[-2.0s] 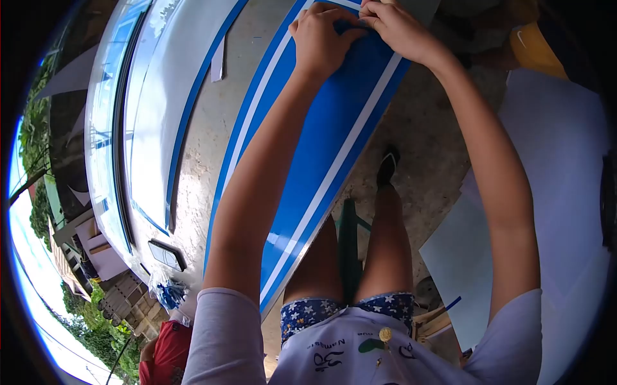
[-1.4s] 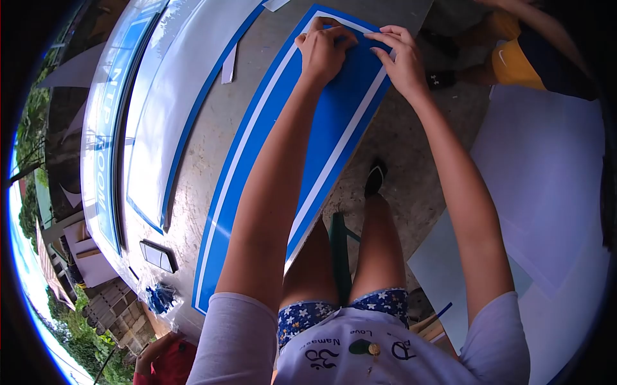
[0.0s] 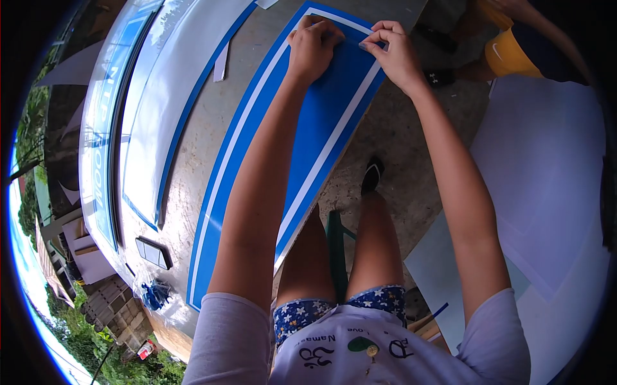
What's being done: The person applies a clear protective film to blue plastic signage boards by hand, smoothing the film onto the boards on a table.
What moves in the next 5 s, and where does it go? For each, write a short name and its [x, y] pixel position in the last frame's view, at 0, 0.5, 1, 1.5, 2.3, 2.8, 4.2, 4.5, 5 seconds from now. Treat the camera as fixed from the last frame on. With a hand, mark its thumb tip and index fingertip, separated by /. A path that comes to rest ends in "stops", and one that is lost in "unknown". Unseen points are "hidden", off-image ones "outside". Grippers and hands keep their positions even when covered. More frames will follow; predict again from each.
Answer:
clear plastic film strip: [351, 42] [341, 52] [351, 64] [342, 64] [343, 61] [343, 60] [329, 91] [327, 96] [326, 104]
left hand: [341, 37]/[342, 35] [335, 42]/[324, 57] [343, 63]/[338, 68] [347, 66]/[344, 68] [346, 65]/[343, 69] [342, 69]/[338, 75] [323, 98]/[320, 107] [320, 107]/[317, 116] [313, 121]/[311, 130]
right hand: [364, 45]/[366, 43] [354, 55]/[359, 53] [399, 36]/[386, 27] [302, 25]/[289, 19] [305, 25]/[291, 17] [308, 29]/[295, 18] [303, 21]/[291, 10] [302, 21]/[291, 11] unknown

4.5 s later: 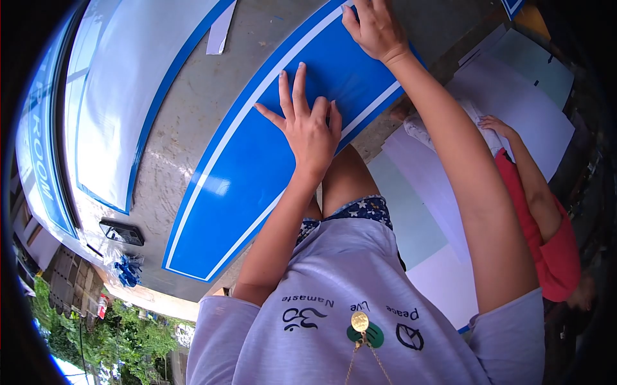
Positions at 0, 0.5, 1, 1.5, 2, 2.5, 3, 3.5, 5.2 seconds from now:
clear plastic film strip: [340, 95] [337, 102] [331, 110] [323, 118] [316, 127] [307, 135] [301, 140] [297, 145] hidden
left hand: [330, 104]/[326, 114] [320, 116]/[316, 126] [310, 127]/[308, 138] [299, 137]/[297, 149] [289, 148]/[286, 160] [279, 160]/[277, 173] [273, 169]/[271, 180] [272, 171]/[269, 181] unknown

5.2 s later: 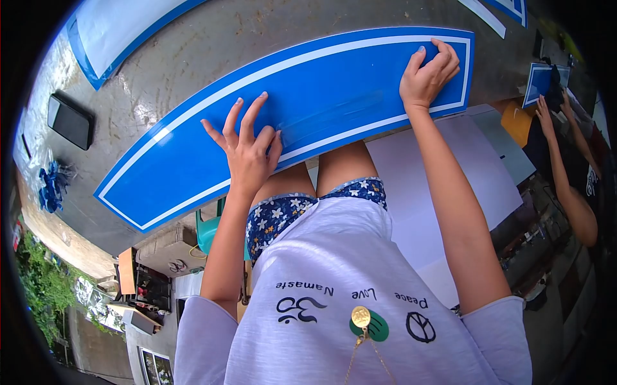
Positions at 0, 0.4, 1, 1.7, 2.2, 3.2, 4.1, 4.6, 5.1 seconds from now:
clear plastic film strip: hidden [319, 121] [309, 128] [297, 129] [294, 130] [263, 112] [354, 118] [400, 133] [399, 134]

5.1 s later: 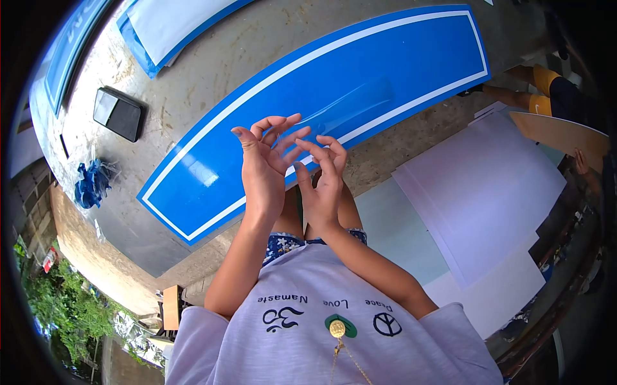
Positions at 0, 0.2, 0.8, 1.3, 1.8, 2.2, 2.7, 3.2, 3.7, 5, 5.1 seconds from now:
clear plastic film strip: [328, 117] [333, 114] [327, 109] [320, 109] [268, 138] [260, 138] [256, 137] [255, 139] [286, 127] stops
left hand: [238, 125]/[287, 120] [264, 118]/[289, 117] [298, 115]/[285, 123] [297, 123]/[282, 122] [273, 141]/[257, 131] [260, 140]/[250, 131] [281, 138]/[246, 127] [267, 127]/[216, 115] [268, 139]/[262, 143] [265, 139]/[254, 145] [265, 139]/[254, 147]
right hand: [293, 166]/[302, 139] [295, 156]/[300, 144] [343, 123]/[329, 121] [402, 64]/[399, 58] [270, 128]/[271, 120] [270, 140]/[274, 135] [270, 137]/[274, 133] [270, 139]/[270, 132] [309, 90]/[312, 71] [343, 49]/[344, 37] [343, 49]/[345, 36]

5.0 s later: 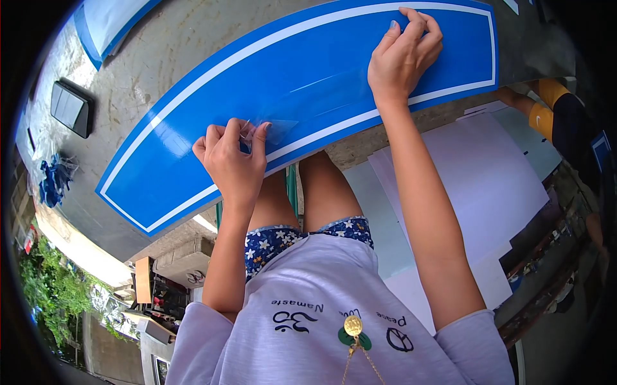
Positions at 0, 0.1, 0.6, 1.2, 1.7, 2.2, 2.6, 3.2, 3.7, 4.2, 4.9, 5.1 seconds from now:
clear plastic film strip: [299, 112] [299, 111] [292, 115] [279, 121] [270, 126] [262, 131] [256, 134] [247, 141] [241, 145] [231, 151] [223, 154] [220, 154]
left hand: [264, 122]/[248, 130] [264, 123]/[249, 132] [255, 128]/[241, 140] [240, 137]/[227, 150] [230, 145]/[216, 159] [220, 151]/[208, 164] [212, 156]/[202, 169] [198, 165]/[186, 176] [191, 170]/[180, 181] [181, 177]/[170, 185] [165, 183]/[156, 187] [160, 183]/[151, 189]
right hand: [391, 23]/[399, 9] [392, 23]/[401, 9] [396, 24]/[405, 12] [400, 25]/[411, 14] [405, 28]/[414, 14] [407, 28]/[417, 15] [410, 29]/[419, 16] [411, 31]/[419, 18] [414, 32]/[422, 19] stops

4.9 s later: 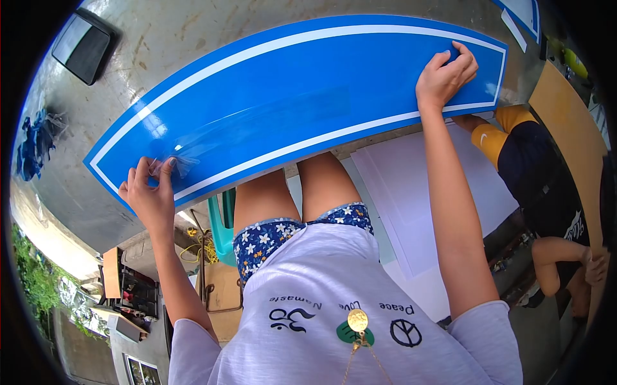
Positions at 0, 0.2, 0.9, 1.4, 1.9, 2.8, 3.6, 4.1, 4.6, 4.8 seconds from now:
clear plastic film strip: [241, 131] [237, 131] [217, 139] [215, 142] [235, 119] [257, 114] [245, 121] [239, 120] [229, 121] [223, 116]
left hand: [170, 159]/[156, 164] [162, 159]/[149, 166] [145, 158]/[136, 170] [143, 157]/[136, 171] [166, 153]/[157, 168] [193, 163]/[182, 163] [174, 164]/[160, 173] [158, 175]/[146, 182] [147, 184]/[139, 193] [141, 183]/[134, 194]
right hand: [445, 51]/[453, 44] [445, 51]/[454, 45] [448, 59]/[457, 50] [444, 58]/[453, 47] [468, 64]/[485, 62] [423, 57]/[452, 55] [415, 53]/[447, 49] stops

